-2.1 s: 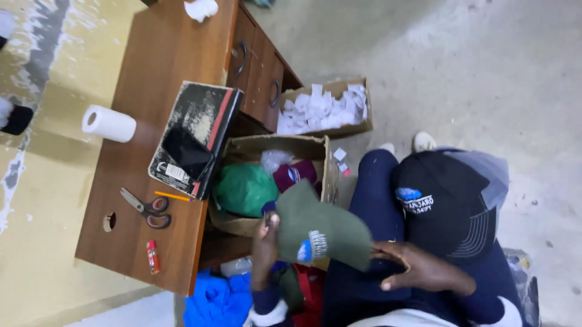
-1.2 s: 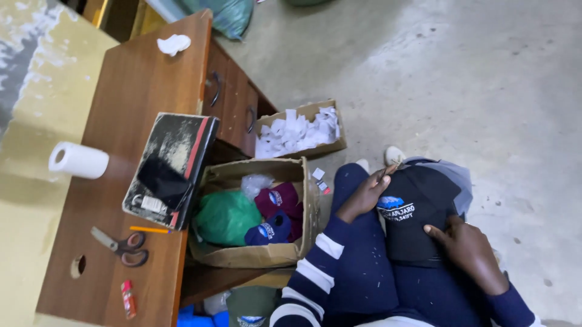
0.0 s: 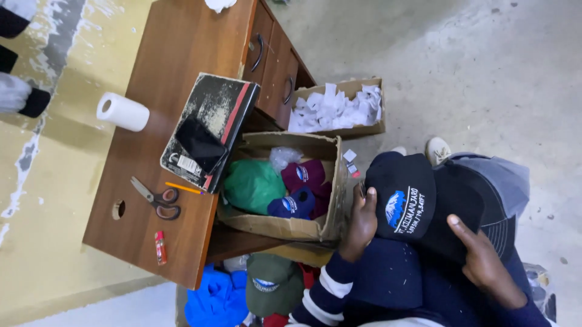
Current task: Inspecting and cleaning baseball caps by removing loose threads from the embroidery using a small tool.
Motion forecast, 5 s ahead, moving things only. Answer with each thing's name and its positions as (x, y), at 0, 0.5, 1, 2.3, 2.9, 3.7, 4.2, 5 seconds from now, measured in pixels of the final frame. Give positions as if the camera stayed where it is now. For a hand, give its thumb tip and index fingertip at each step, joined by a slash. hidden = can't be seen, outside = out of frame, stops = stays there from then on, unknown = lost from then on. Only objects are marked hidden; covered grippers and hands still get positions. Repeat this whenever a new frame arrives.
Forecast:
small pink thread snips: (362, 190) (358, 189) (384, 211) (387, 227) stops
left hand: (371, 188)/(367, 181) (367, 189)/(370, 180) (392, 215)/(384, 193) (388, 239)/(382, 223) stops
right hand: (454, 219)/(438, 212) (477, 227)/(439, 227) (453, 211)/(446, 188) (456, 237)/(439, 210) (457, 235)/(439, 206) (471, 237)/(450, 199) (477, 240)/(459, 205) (479, 239)/(459, 204)

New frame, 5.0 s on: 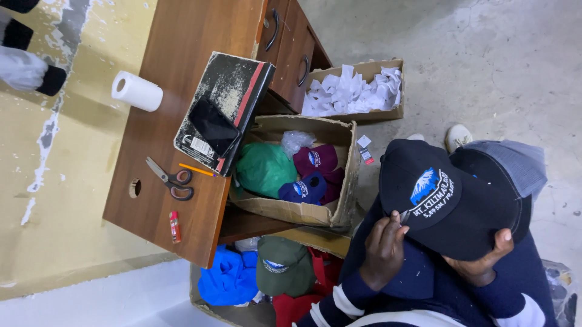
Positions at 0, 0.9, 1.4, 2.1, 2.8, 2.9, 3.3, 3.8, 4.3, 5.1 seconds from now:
solid black embroidered cap: (440, 198) (436, 198) (438, 200) (449, 198) (453, 199) (453, 199) (452, 198) (435, 200) (428, 205) (427, 206)
left hand: (404, 228)/(397, 213) (402, 226)/(395, 212) (406, 221)/(399, 205) (404, 226)/(397, 210) (406, 226)/(400, 211) (406, 227)/(400, 212) (407, 227)/(399, 210) (402, 224)/(405, 207) (403, 226)/(409, 209) (407, 227)/(415, 212)
right hand: (503, 235)/(483, 196) (525, 272)/(505, 259) (420, 275)/(426, 232) (443, 251)/(453, 210) (453, 259)/(453, 213) (455, 262)/(454, 211) (453, 257)/(446, 225) (469, 242)/(446, 209) (467, 219)/(447, 208) (474, 219)/(450, 201)

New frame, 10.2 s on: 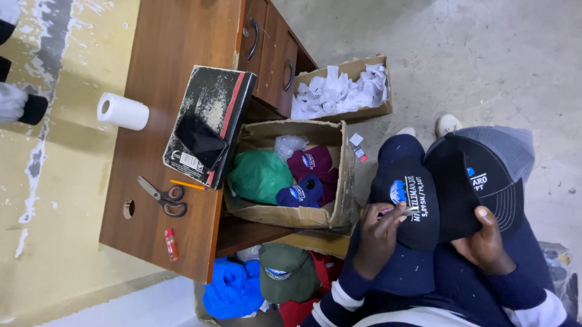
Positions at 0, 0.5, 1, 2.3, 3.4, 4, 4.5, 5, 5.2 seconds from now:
right hand: (476, 211)/(448, 189) (476, 210)/(449, 192) (473, 211)/(446, 193) (470, 209)/(444, 194) (470, 207)/(443, 192) (469, 208)/(441, 192) (469, 210)/(441, 197) (492, 200)/(460, 179) (477, 210)/(452, 192)

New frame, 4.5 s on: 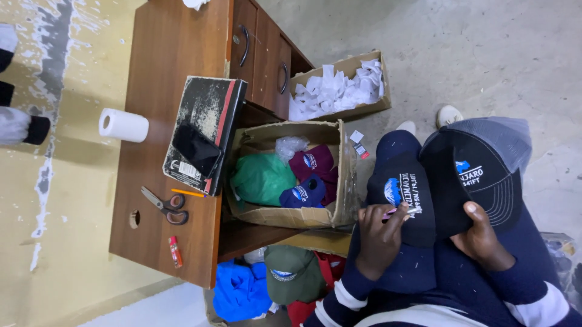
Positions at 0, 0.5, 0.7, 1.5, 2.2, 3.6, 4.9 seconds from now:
right hand: (466, 205)/(439, 193) (486, 195)/(454, 175) (473, 205)/(448, 188) (466, 211)/(438, 200) (464, 214)/(435, 193) (464, 220)/(434, 195) (459, 225)/(433, 187)

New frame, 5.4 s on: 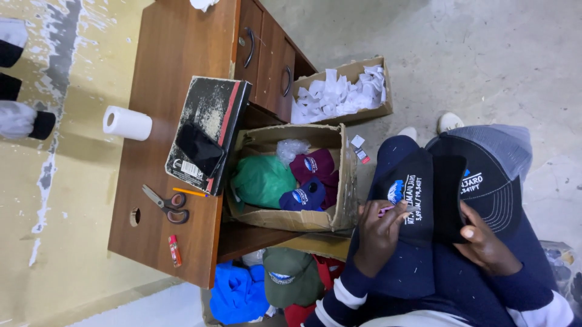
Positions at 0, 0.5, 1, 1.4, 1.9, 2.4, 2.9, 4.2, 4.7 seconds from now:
right hand: (463, 231)/(436, 195) (462, 241)/(437, 196) (460, 239)/(442, 197) (458, 240)/(439, 196) (457, 241)/(440, 197) (456, 244)/(441, 197) (453, 246)/(442, 199) (476, 213)/(452, 196) (469, 222)/(447, 198)

